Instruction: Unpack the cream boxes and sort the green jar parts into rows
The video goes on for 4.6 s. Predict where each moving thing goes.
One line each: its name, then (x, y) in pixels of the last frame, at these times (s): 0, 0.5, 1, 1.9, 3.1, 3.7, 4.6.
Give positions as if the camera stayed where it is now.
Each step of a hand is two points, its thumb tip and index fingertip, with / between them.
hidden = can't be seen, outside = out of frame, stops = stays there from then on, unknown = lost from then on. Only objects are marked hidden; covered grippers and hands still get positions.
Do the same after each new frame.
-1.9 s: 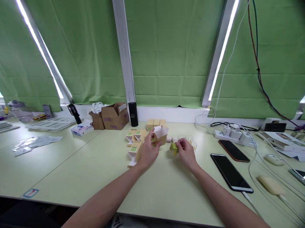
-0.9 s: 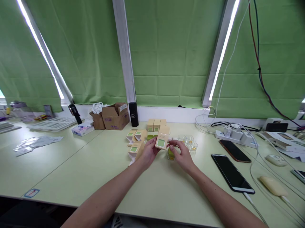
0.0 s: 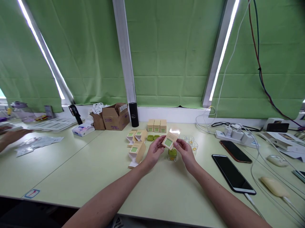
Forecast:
left hand: (166, 148)/(166, 137) (168, 147)/(166, 137) (168, 148)/(166, 138) (167, 146)/(166, 139) (167, 148)/(166, 139) (167, 146)/(165, 142) (161, 147)/(162, 146)

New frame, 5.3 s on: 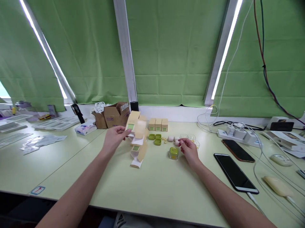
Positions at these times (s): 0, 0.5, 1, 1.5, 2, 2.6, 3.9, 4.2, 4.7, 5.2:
cream cardboard box with green label: (136, 128) (122, 150) (126, 152) stops
green jar lid with gold ring: (174, 151) (174, 151) (174, 151) (174, 151) (174, 150) (169, 143) (170, 144) (169, 143) (168, 145) (169, 146)
clear plastic jar base: (174, 156) (174, 156) (174, 156) (174, 156) (174, 155) (171, 146) (173, 143) (173, 143) (172, 144) (173, 145)
left hand: (134, 130)/(130, 132) (119, 151)/(114, 152) (126, 151)/(120, 154) (125, 142)/(122, 142) (172, 158)/(175, 145) (172, 146)/(169, 140) (168, 141)/(169, 139) (168, 143)/(168, 139) (166, 141)/(166, 141) (166, 144)/(167, 145)
right hand: (179, 139)/(178, 141) (178, 140)/(177, 142) (177, 140)/(176, 143) (178, 141)/(176, 143) (178, 142)/(177, 144) (173, 145)/(172, 143) (172, 147)/(176, 138) (171, 148)/(176, 138) (170, 150)/(174, 138) (171, 151)/(173, 138)

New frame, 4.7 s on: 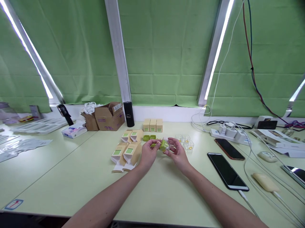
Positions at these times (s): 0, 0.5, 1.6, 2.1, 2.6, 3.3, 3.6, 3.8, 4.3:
green jar lid with gold ring: (163, 147) (164, 148) (153, 141) (155, 142) (155, 143) (156, 143) stops
clear plastic jar base: (166, 146) (168, 147) (166, 141) hidden hidden (186, 141) (186, 145) stops
white inner jar cup: hidden hidden (157, 140) (159, 142) (159, 143) (160, 143) (160, 144) (161, 144) (162, 145)
left hand: (161, 143)/(160, 143) (160, 145)/(161, 147) (151, 136)/(150, 140) (152, 138)/(151, 141) (153, 138)/(152, 142) (154, 138)/(153, 142) (154, 139)/(153, 142) (154, 139)/(153, 142) (157, 145)/(156, 146)
right hand: (164, 152)/(168, 140) (165, 153)/(167, 140) (171, 148)/(168, 149) (184, 144)/(181, 144) (185, 145)/(183, 146) (189, 145)/(186, 138) (193, 147)/(189, 139) (193, 147)/(189, 138) (173, 147)/(169, 141)

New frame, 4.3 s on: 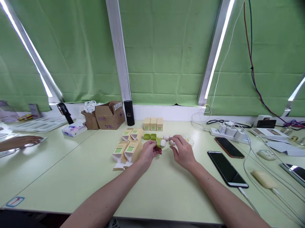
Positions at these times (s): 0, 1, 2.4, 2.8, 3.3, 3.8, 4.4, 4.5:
green jar lid with gold ring: (159, 142) (166, 143) (167, 141) (167, 141) (163, 146) stops
white inner jar cup: (163, 143) (170, 143) (168, 145) stops
left hand: (158, 143)/(157, 144) (160, 140)/(158, 144) (167, 145)/(165, 140) (167, 145)/(166, 140) (166, 147)/(167, 142) (164, 146)/(168, 143) stops
right hand: (174, 145)/(170, 139) (169, 145)/(168, 140) (167, 148)/(170, 138) (167, 148)/(168, 140) (169, 149)/(163, 142) stops

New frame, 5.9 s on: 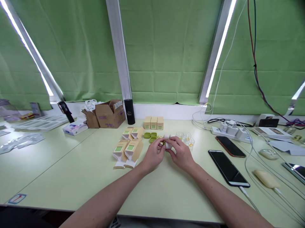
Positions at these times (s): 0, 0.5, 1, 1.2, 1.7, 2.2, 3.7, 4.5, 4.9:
green jar lid with gold ring: (164, 144) (163, 144) (164, 144) (164, 144) (164, 144) (165, 143) (156, 136) stops
white inner jar cup: (168, 145) (167, 146) (166, 144) (166, 143) (169, 144) (169, 141) (169, 137) (170, 139) (172, 140)
left hand: (165, 146)/(167, 140) (165, 147)/(168, 142) (164, 146)/(169, 143) (164, 144)/(168, 141) (169, 149)/(167, 141) (170, 146)/(166, 140) (159, 139)/(154, 133) stops
right hand: (169, 148)/(165, 142) (169, 148)/(164, 141) (169, 147)/(163, 142) (169, 147)/(164, 141) (169, 146)/(167, 141) (170, 141)/(169, 139) (172, 140)/(168, 135) (173, 142)/(169, 136) (177, 143)/(173, 142)

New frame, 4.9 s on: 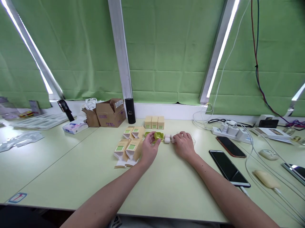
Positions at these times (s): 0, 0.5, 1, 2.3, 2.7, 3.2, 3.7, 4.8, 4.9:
green jar lid with gold ring: (159, 136) (160, 136) (161, 137) (169, 142) (170, 143) (170, 143) (170, 143) stops
left hand: (161, 138)/(156, 133) (162, 139)/(157, 133) (164, 141)/(158, 134) (169, 144)/(162, 141) (167, 144)/(163, 142) (166, 146)/(165, 141) (166, 145)/(166, 142) (164, 145)/(166, 145) (164, 145)/(166, 145)
right hand: (178, 143)/(174, 141) (177, 142)/(174, 141) (178, 141)/(172, 136) (171, 147)/(171, 138) (169, 148)/(171, 139) (169, 148)/(169, 139) (169, 149)/(168, 139) (168, 150)/(166, 140) (168, 150)/(166, 140)

